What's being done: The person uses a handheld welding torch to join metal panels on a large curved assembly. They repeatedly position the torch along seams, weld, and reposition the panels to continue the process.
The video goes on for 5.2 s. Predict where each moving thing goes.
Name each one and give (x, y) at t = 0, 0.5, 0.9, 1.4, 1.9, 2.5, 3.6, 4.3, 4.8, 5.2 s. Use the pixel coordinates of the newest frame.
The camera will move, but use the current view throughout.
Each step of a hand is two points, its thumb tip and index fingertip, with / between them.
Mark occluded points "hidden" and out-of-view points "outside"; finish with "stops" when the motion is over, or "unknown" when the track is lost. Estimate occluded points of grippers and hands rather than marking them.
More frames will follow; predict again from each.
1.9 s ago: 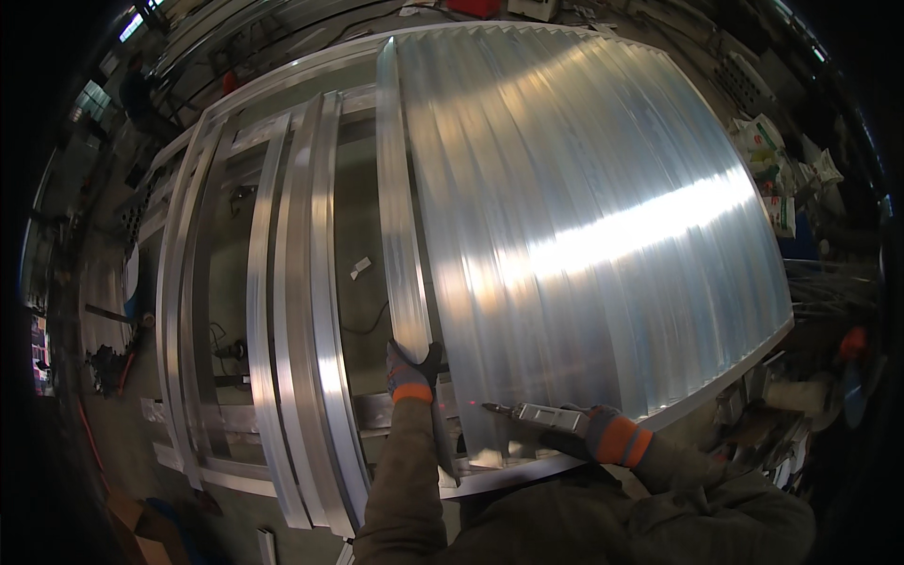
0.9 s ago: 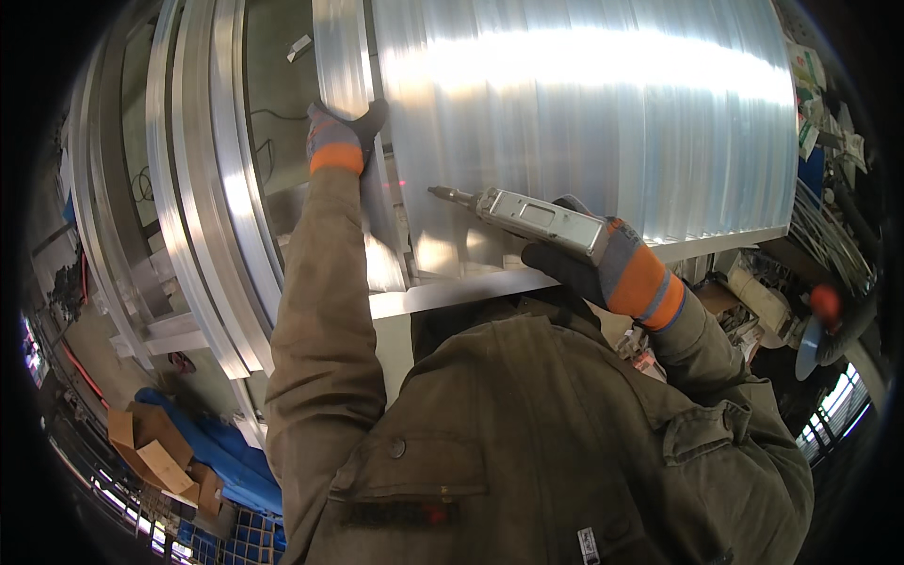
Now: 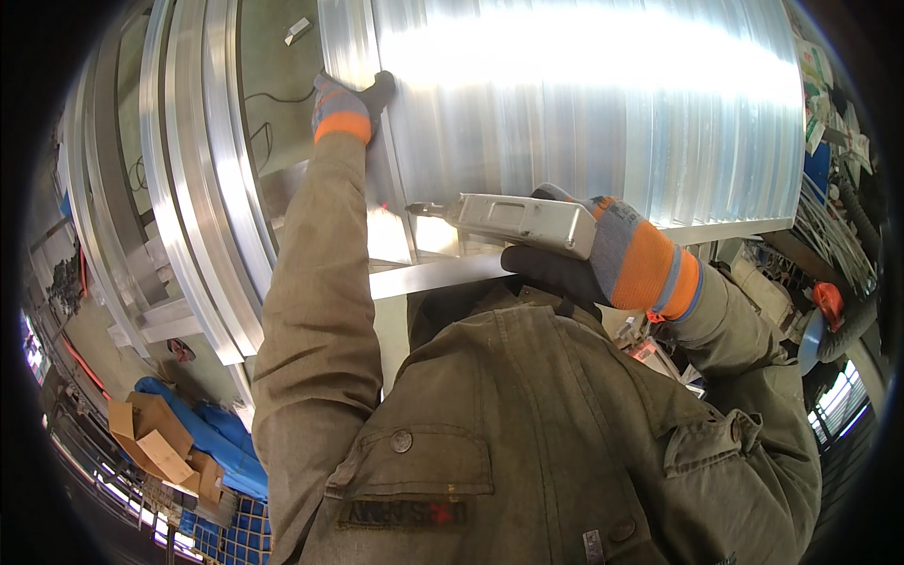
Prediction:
handheld metal welding torch: (514, 220) (464, 192) (434, 200) (410, 212) (400, 213) (411, 218) (410, 224) (411, 209) stops
long aluminum slat: (349, 28) (352, 33) (354, 38) (355, 42) (355, 42) outside outside (351, 24) (350, 35) (351, 36)
right hand: (526, 261)/(531, 227) (495, 254)/(497, 220) (484, 246)/(483, 217) (405, 262)/(416, 240) (456, 225)/(442, 212) (448, 230)/(446, 217) (452, 239)/(455, 230) (452, 234)/(449, 221) (394, 243)/(388, 230) (381, 241)/(377, 231)

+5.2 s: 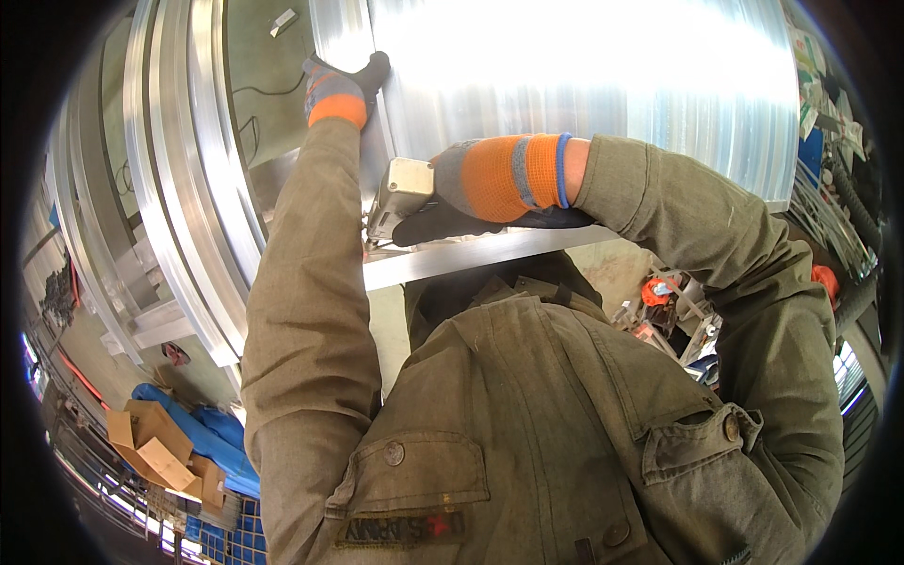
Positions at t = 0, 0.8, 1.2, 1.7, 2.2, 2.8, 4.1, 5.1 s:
handheld metal welding torch: (401, 194) (398, 194) (398, 179) (460, 155) (556, 146) (555, 159) (571, 172) (643, 174)
long aluminum slat: (340, 20) (342, 25) (340, 31) (346, 38) (348, 34) (346, 32) (346, 28) outside
left hand: (381, 60)/(304, 67) (381, 58)/(313, 65) (380, 61)/(305, 68) (384, 57)/(320, 64) (392, 54)/(330, 68) (397, 59)/(313, 62) (389, 57)/(314, 66) (363, 61)/(289, 66)
right hand: (378, 228)/(373, 217) (444, 211)/(434, 204) (429, 215)/(431, 205) (491, 184)/(484, 161) (568, 195)/(566, 167) (563, 206)/(556, 179) (580, 222)/(561, 188) (624, 194)/(627, 186)

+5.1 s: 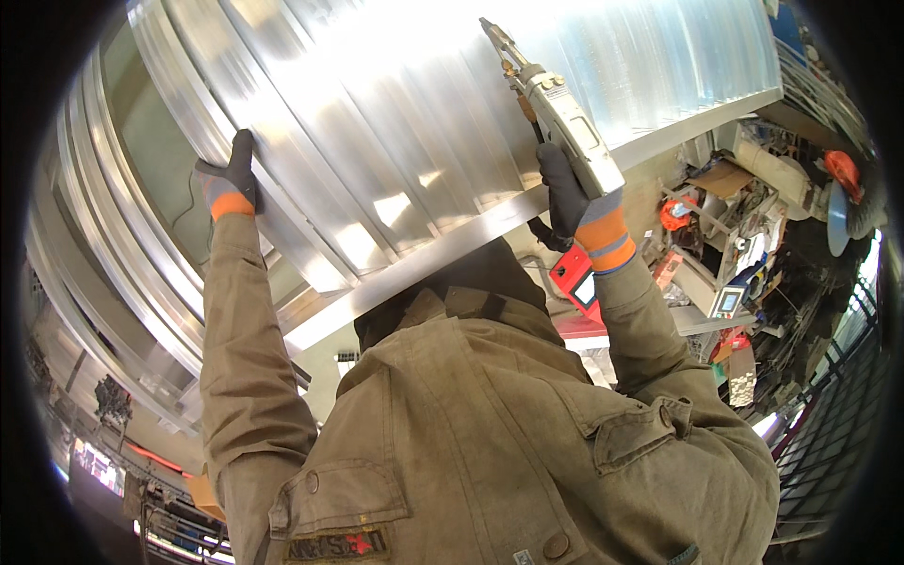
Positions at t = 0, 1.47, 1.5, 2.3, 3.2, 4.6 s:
handheld metal welding torch: (562, 120) (588, 127) (588, 125) (599, 110) (596, 109) (593, 102)
long aluminum slat: (184, 92) (165, 109) (163, 113) (188, 129) (202, 114) (214, 113)
left hand: (248, 131)/(199, 161) (228, 154)/(189, 180) (227, 156)/(186, 181) (242, 148)/(199, 164) (251, 130)/(212, 149) (262, 122)/(219, 140)
right hand: (543, 155)/(550, 140) (574, 162)/(559, 173) (575, 161)/(560, 171) (586, 135)/(572, 151) (583, 135)/(571, 151) (586, 128)/(573, 143)

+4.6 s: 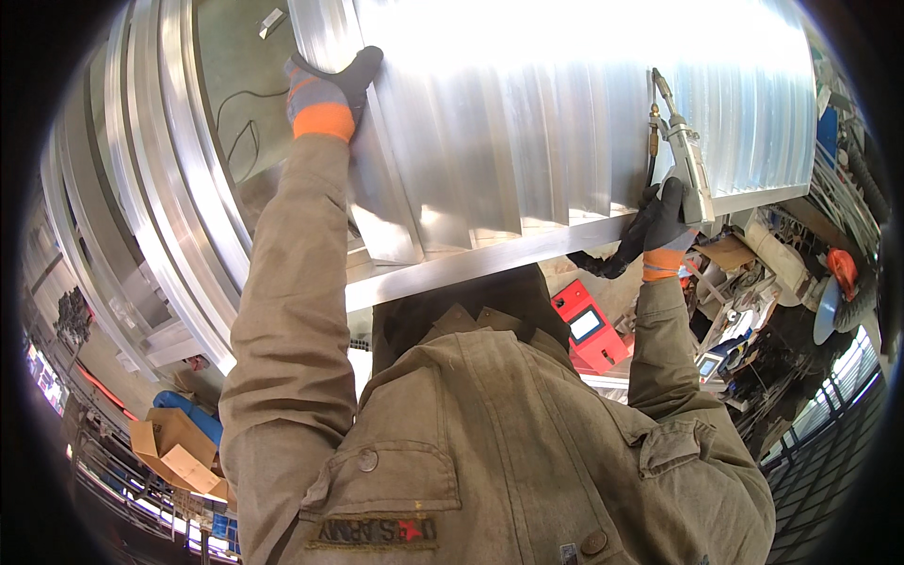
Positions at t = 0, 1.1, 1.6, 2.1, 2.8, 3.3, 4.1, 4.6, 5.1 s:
long aluminum slat: (325, 21) (330, 27) (328, 26) (324, 26) outside stops
right hand: (674, 178)/(657, 187) (673, 174)/(661, 183) (672, 173)/(661, 181) (672, 175)/(658, 183) (656, 182)/(657, 175) stops

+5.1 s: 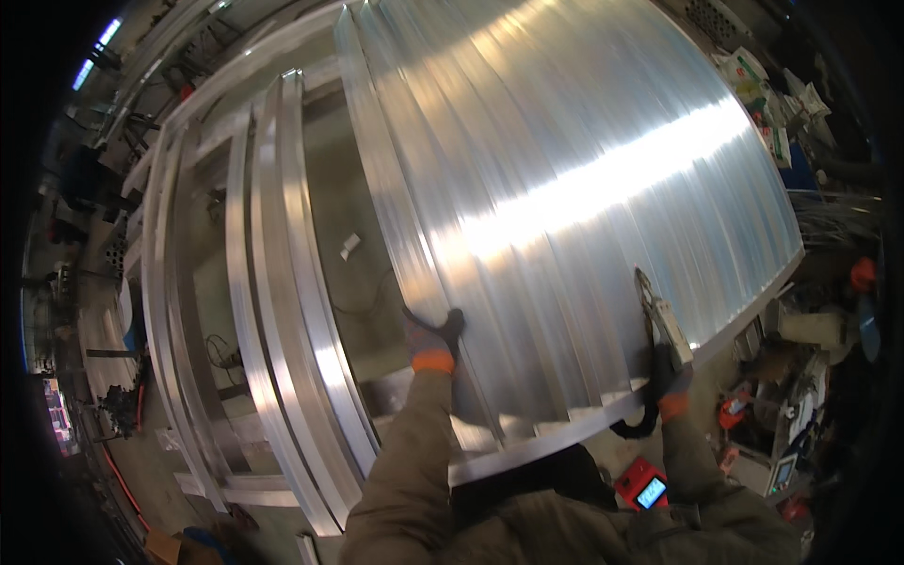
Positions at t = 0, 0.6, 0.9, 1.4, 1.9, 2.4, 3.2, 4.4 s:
handheld metal welding torch: (667, 325) (673, 320) (673, 320) (671, 323) (645, 337) (535, 406) (481, 401) (466, 412)
long aluminum slat: (403, 229) (410, 266) (407, 265) (406, 265) (415, 279) (427, 292) (463, 383) (456, 372)
right hand: (661, 347)/(661, 342) (664, 338)/(660, 347) (662, 339)/(661, 340) (661, 340)/(660, 342) (648, 367)/(644, 368) (553, 440)/(538, 420) (506, 437)/(498, 426) (477, 435)/(481, 426)

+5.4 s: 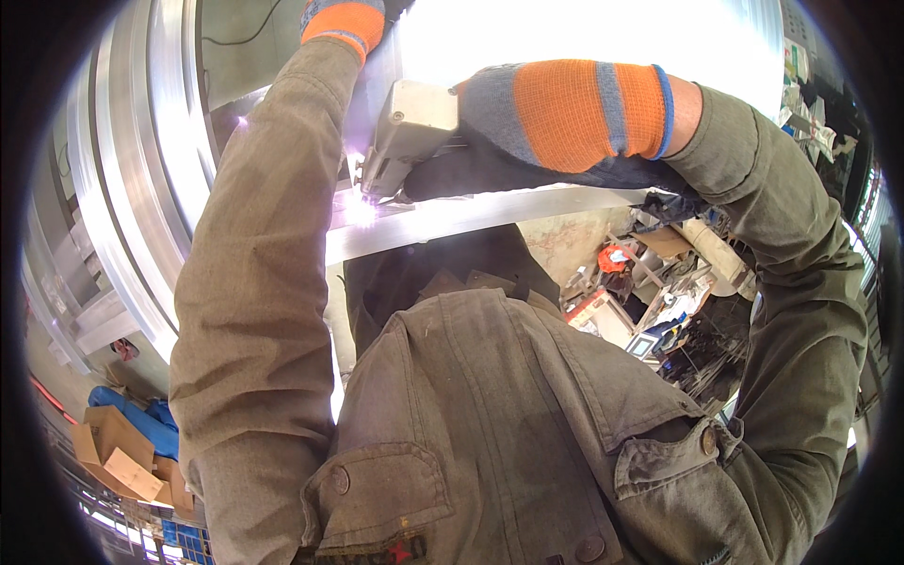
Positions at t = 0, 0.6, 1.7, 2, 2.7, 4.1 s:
handheld metal welding torch: (410, 133) (423, 129) (444, 128) (452, 128) (472, 130) (499, 165)
long aluminum slat: (371, 88) (374, 88) (376, 85) (375, 83) (373, 85) outside
left hand: (368, 24)/(345, 8) (362, 29)/(351, 24) (360, 23)/(351, 26) (363, 20)/(352, 20) (355, 26)/(339, 16) (133, 142)/(77, 158)
right hand: (432, 185)/(410, 172) (438, 186)/(409, 169) (461, 180)/(433, 162) (446, 180)/(416, 164) (469, 176)/(433, 168) (522, 226)/(510, 187)

